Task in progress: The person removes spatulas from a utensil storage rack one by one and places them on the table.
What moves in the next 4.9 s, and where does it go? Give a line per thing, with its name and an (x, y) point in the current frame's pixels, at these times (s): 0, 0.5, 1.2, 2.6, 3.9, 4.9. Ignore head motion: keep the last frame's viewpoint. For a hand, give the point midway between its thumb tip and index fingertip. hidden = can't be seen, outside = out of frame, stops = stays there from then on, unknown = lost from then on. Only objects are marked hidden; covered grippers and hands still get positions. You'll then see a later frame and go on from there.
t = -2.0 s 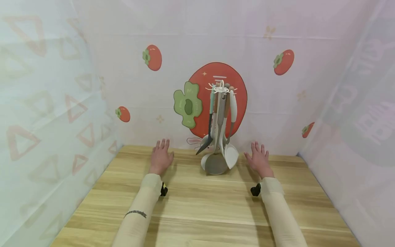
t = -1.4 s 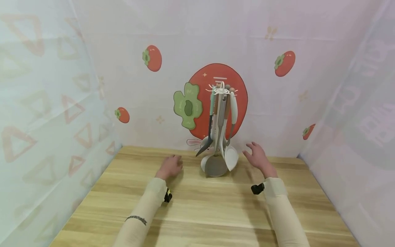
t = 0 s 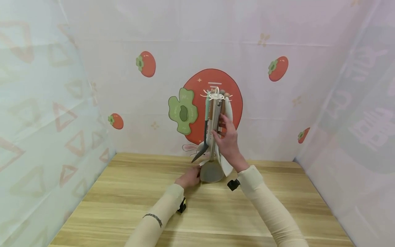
stainless steel spatula: (214, 141) (218, 142) (222, 142) (225, 139) (232, 145) (247, 156)
left hand: (201, 174) (203, 175) (202, 179) stops
right hand: (213, 122) (216, 122) (221, 121) (226, 117) (236, 125) (249, 129)

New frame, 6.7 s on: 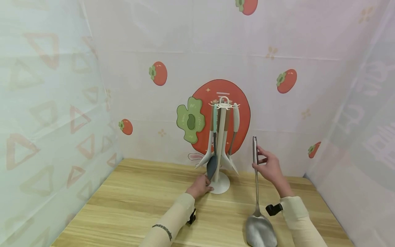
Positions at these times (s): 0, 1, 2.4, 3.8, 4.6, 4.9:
stainless steel spatula: (257, 190) (257, 197) (256, 205) stops
right hand: (253, 155) (251, 164) (247, 179) (247, 189) stops

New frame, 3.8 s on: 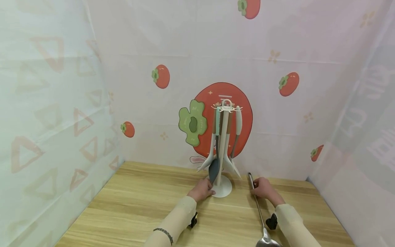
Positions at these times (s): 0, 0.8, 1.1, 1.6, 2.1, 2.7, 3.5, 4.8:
right hand: (250, 192) (250, 193) (249, 192) (251, 185) (249, 171) (244, 149) (237, 134) (236, 127)

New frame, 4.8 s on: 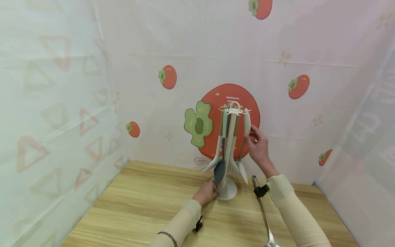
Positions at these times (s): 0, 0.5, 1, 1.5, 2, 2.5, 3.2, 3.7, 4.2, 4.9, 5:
white spatula with steel shaft: (244, 145) (243, 146) (244, 146) (247, 146) (250, 148) (253, 150) (260, 155) (265, 160) (272, 167) (280, 177) (281, 178)
right hand: (244, 130) (244, 128) (245, 127) (248, 127) (252, 128) (255, 130) (260, 133) (265, 137) (273, 143) (280, 151) (281, 152)

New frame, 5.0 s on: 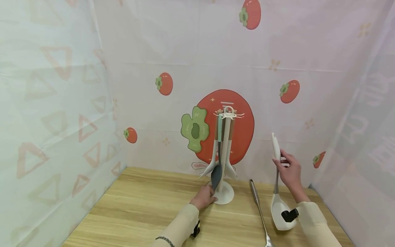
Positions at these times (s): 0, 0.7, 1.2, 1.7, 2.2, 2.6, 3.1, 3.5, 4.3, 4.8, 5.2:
white spatula with steel shaft: (276, 180) (282, 192) (284, 199) (284, 202) (283, 209) (283, 209) (283, 213) (283, 215) (283, 220) (283, 220) (282, 216)
right hand: (275, 154) (279, 163) (281, 170) (279, 174) (278, 182) (279, 183) (277, 187) (276, 191) (274, 196) stops

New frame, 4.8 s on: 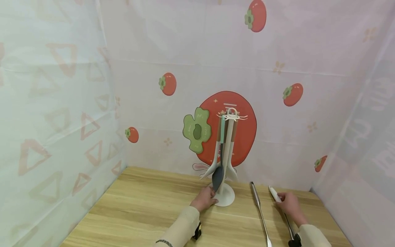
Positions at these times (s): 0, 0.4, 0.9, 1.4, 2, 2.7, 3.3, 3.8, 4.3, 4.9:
white spatula with wooden handle: (231, 148) (231, 148) (231, 148) (231, 148) (231, 148) (232, 148) (235, 151) (240, 154) (245, 154) (250, 155)
right hand: (275, 200) (275, 200) (270, 182) (253, 157) (236, 134) (232, 130) (235, 132) (239, 133) (243, 133) (248, 132)

